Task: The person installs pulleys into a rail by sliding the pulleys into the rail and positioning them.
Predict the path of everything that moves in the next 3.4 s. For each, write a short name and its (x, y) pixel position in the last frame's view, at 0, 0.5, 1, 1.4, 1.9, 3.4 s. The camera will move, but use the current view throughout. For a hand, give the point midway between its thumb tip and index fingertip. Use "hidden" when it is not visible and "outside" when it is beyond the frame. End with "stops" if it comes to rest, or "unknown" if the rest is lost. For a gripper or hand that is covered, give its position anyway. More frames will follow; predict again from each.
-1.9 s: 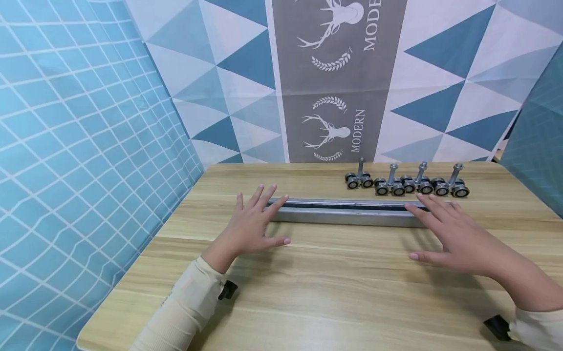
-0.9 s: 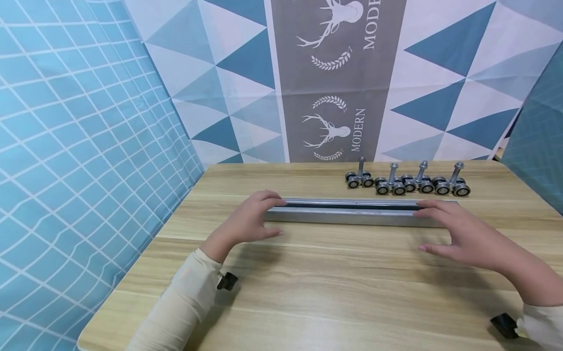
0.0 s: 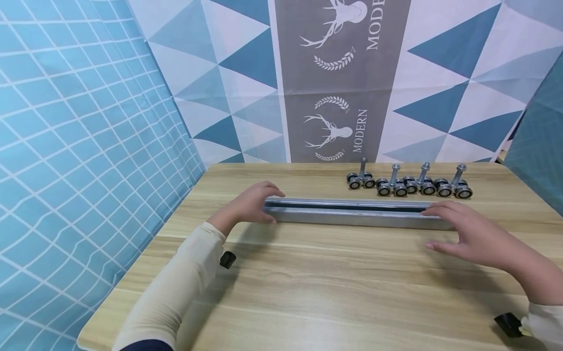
right hand: (423, 232) (423, 225) (426, 224) (434, 216) (454, 203) (459, 167)

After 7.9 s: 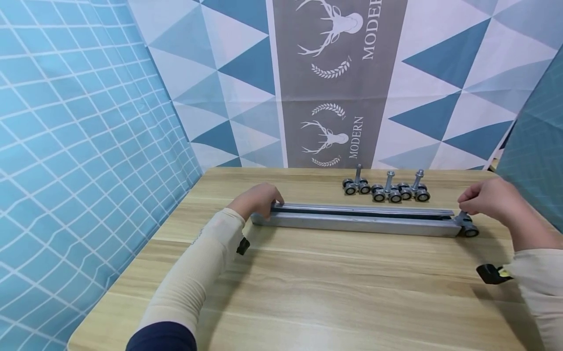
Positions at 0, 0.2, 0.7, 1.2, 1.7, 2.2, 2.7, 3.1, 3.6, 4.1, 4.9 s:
four-wheel metal pulley with bolt: (464, 224) (460, 223) (451, 221) (443, 219) (435, 218) (429, 218) (425, 217) (419, 217) (412, 217) (406, 217) (396, 216)
right hand: (460, 207) (457, 206) (449, 206) (442, 206) (432, 205) (426, 206) (421, 206) (414, 206) (407, 205) (402, 205) (391, 205)

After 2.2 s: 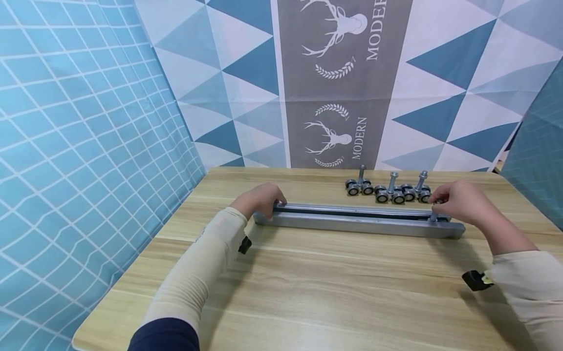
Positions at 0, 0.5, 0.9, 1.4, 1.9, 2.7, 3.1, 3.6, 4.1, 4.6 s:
four-wheel metal pulley with bolt: (433, 219) (428, 218) (422, 218) (415, 218) (410, 217) (399, 217) (393, 217) (387, 217) (380, 216) (373, 216)
right hand: (430, 207) (425, 207) (418, 207) (411, 206) (405, 206) (394, 206) (388, 206) (382, 205) (373, 205) (367, 204)

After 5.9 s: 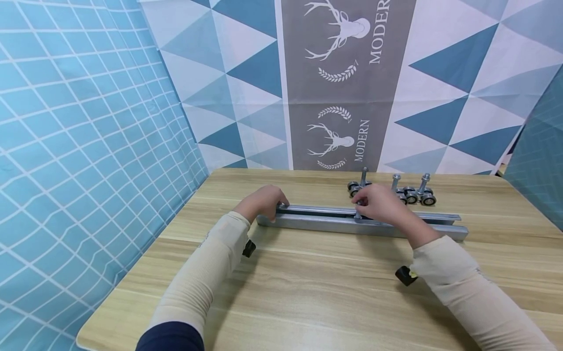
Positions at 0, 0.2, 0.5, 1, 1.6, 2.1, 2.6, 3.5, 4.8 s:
four-wheel metal pulley with bolt: (358, 216) (356, 216) (353, 216) (346, 215) (338, 214) (330, 214) (322, 213) (309, 212) (293, 211)
left hand: (276, 213) (276, 213) (276, 213) (277, 213) (275, 215) (268, 214) (263, 212) (258, 214) (257, 215)
right hand: (351, 206) (349, 206) (345, 205) (339, 205) (329, 205) (321, 205) (312, 203) (299, 203) (281, 201)

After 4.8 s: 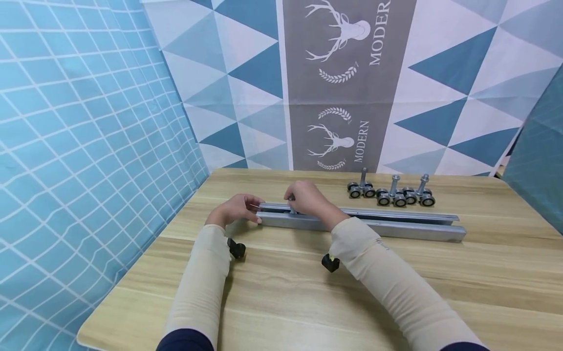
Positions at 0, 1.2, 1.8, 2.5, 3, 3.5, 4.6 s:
four-wheel metal pulley with bolt: (293, 211) (279, 209) stops
left hand: (257, 214) (257, 214) (263, 212) (268, 211) (270, 216) stops
right hand: (281, 200) (267, 200) (269, 199) (288, 203) (311, 208) (331, 206) (378, 199)

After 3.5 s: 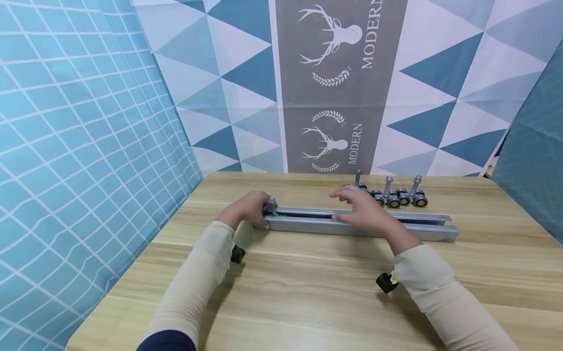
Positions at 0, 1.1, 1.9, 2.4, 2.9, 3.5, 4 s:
right hand: (327, 208) (373, 200) (387, 181) (383, 181) (386, 183) (383, 185) (390, 179)

